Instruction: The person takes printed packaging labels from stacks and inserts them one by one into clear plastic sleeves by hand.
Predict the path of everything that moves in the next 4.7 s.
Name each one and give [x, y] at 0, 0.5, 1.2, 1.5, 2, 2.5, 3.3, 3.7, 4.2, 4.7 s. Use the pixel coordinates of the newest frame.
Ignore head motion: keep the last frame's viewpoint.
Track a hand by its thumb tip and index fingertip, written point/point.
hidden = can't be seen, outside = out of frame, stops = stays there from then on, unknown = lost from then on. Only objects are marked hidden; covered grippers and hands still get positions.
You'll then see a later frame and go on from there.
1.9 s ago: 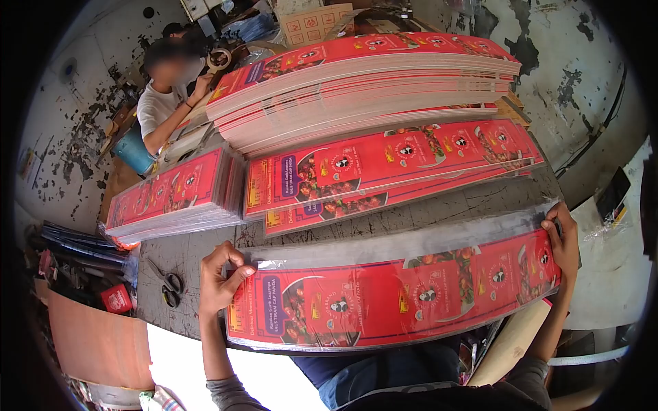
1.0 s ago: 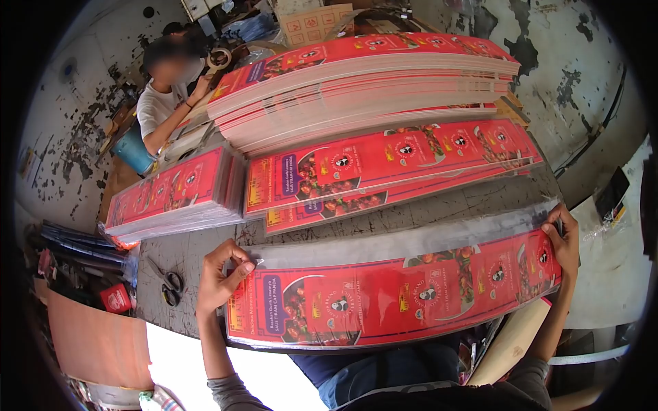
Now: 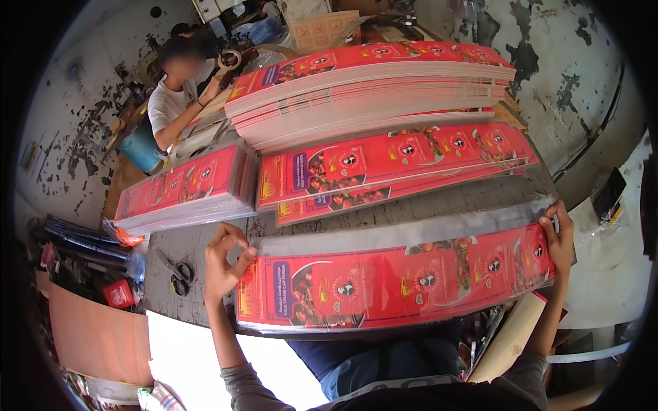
red printed label in clear sleeve: [399, 283] [398, 290] [387, 206] [380, 188] [382, 120] [384, 152] stops
single clear plastic sleeve: hidden hidden [393, 258] [397, 251] [392, 256] [394, 247] [395, 250] [392, 251] [393, 271] [403, 274]
left hand: [255, 250]/[245, 251] [209, 263]/[210, 265] [199, 174]/[247, 167] [168, 190]/[234, 163] [195, 204]/[288, 212] [271, 291]/[312, 251] [276, 290]/[308, 269] [277, 290]/[306, 273] [278, 276]/[307, 246] [289, 228]/[287, 197]
right hand: [542, 219]/[550, 221] [580, 219]/[582, 224] [522, 143]/[528, 145] [521, 117]/[525, 125] [531, 106]/[532, 115] [527, 93]/[530, 90] [515, 170]/[514, 133] [524, 151]/[529, 136] [548, 216]/[553, 200] unknown

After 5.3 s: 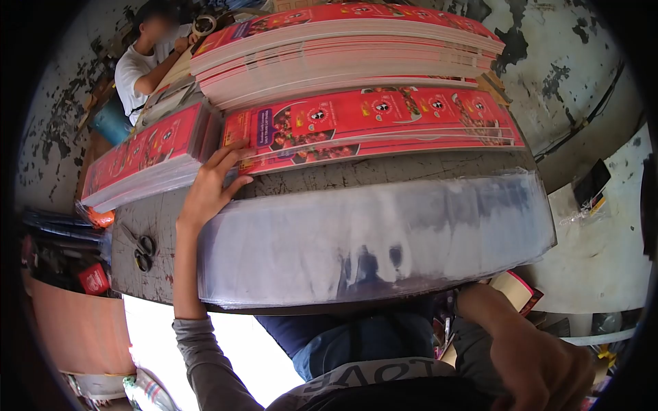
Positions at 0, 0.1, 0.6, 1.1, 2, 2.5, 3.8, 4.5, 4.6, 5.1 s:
red printed label in clear sleeve: [357, 111] [357, 111] [357, 111] [357, 111] [352, 109] [376, 132] [376, 138] [362, 137] [358, 138] [369, 138]
bundle of sleeved red labels: [360, 125] [360, 125] [360, 125] [357, 125] [357, 120] [374, 127] [375, 129] [364, 129] stops
left hand: [247, 181]/[250, 153] [246, 180]/[250, 152] [246, 181]/[250, 152] [249, 182]/[247, 149] [245, 179]/[250, 152] [241, 163]/[182, 119] [244, 166]/[193, 126] [199, 141]/[208, 134] [206, 135]/[203, 110] [237, 153]/[209, 123]
right hand: outside outside outside [499, 87]/[503, 104] [490, 91]/[491, 98] [534, 119]/[526, 108] [541, 140]/[533, 121] [540, 104]/[522, 107] [543, 105]/[517, 101] [535, 89]/[513, 95]

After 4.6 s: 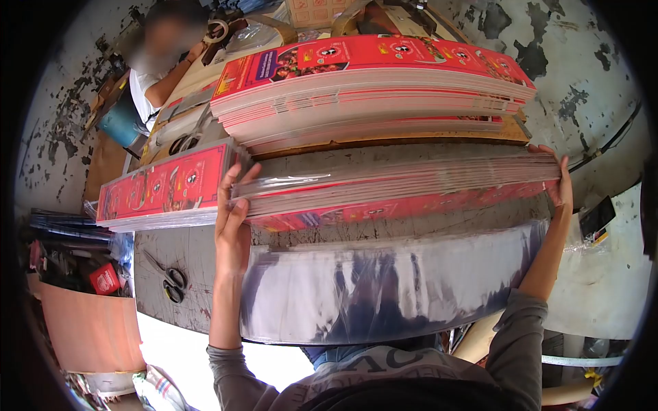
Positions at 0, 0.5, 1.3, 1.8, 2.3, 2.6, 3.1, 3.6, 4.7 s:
red printed label in clear sleeve: [396, 209] [403, 201] [400, 207] [406, 197] [404, 196] [403, 194] stops
bundle of sleeved red labels: [396, 190] [398, 184] [397, 189] [402, 180] stops
left hand: [245, 201]/[233, 162] [274, 209]/[239, 171] [246, 200]/[249, 161] [246, 190]/[244, 158] [269, 220]/[229, 163] [275, 208]/[244, 175] [274, 204]/[243, 167] [271, 206]/[244, 170] [279, 214]/[250, 177]
right hand: [563, 157]/[539, 147] [558, 138]/[535, 140] [553, 141]/[542, 141] [563, 151]/[545, 133] [553, 177]/[542, 148] [540, 173]/[536, 152] [566, 166]/[550, 132] [552, 168]/[545, 130] [536, 171]/[535, 141]

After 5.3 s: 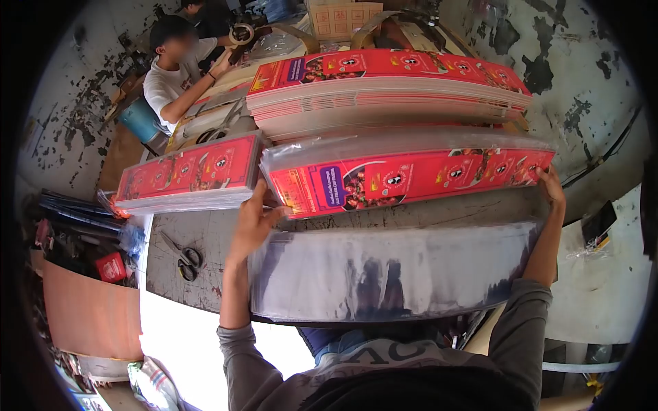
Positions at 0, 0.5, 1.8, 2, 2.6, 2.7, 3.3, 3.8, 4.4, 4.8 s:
red printed label in clear sleeve: [422, 175] [292, 117] [194, 155] [194, 156] [175, 162] [174, 163] [161, 168] [178, 162] stops
bundle of sleeved red labels: [413, 166] [295, 125] [198, 161] [197, 163] [179, 169] [178, 169] [166, 175] [182, 168] stops
left hand: [284, 207]/[276, 188] [131, 175]/[141, 170] [137, 193]/[132, 200] [135, 196]/[132, 200] [139, 197]/[135, 198] [140, 197]/[136, 197] [138, 198]/[134, 199] [131, 190]/[126, 198] [183, 206]/[167, 172] [257, 293]/[253, 246]
right hand: [534, 169]/[531, 154] [500, 106]/[491, 100] [291, 127]/[297, 150] [287, 130]/[294, 153] [250, 134]/[263, 158] [252, 136]/[267, 153] [237, 137]/[251, 135] [255, 142]/[276, 138] [563, 279]/[558, 269] [568, 269]/[556, 256]

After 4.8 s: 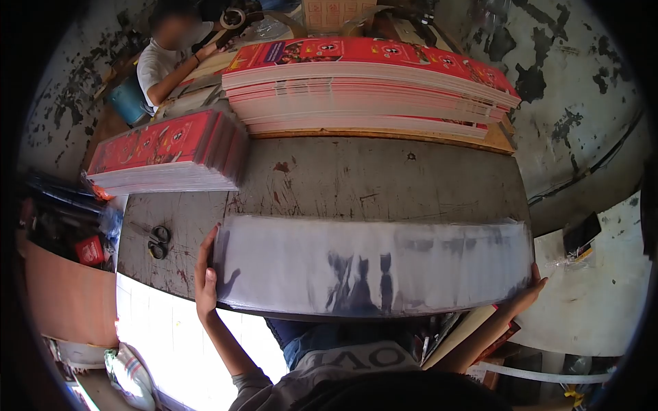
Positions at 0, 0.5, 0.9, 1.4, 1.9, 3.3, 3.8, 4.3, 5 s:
left hand: [213, 276]/[216, 229] [228, 259]/[221, 229] [225, 258]/[219, 229] [222, 256]/[218, 229] unknown
right hand: [547, 278]/[535, 263] [543, 283]/[533, 266] [540, 290]/[534, 268] [536, 280]/[532, 269] [532, 277]/[532, 272] [452, 84]/[448, 74] [449, 85]/[443, 67] [441, 90]/[441, 64] [446, 89]/[438, 63]

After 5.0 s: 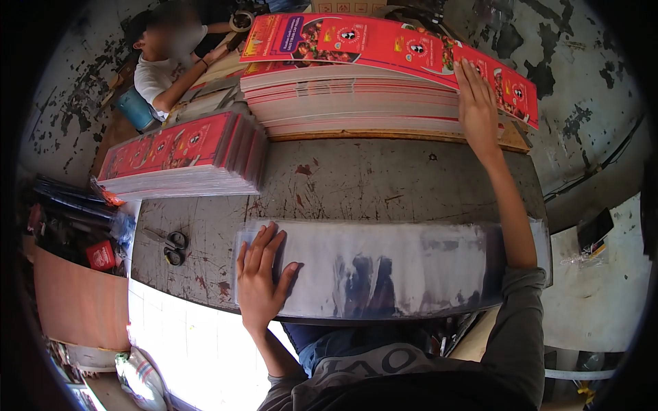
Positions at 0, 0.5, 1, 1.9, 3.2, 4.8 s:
red printed label: [393, 44] [393, 42] [407, 90] [446, 254] stops
left hand: [299, 263]/[279, 235] [297, 263]/[279, 235] [284, 268]/[269, 240] [318, 280]/[315, 253] [313, 288]/[323, 245] [319, 286]/[312, 244]
right hand: [465, 90]/[458, 63] [466, 91]/[458, 65] [506, 129]/[484, 101] [367, 281]/[361, 253] [364, 290]/[357, 256] unknown

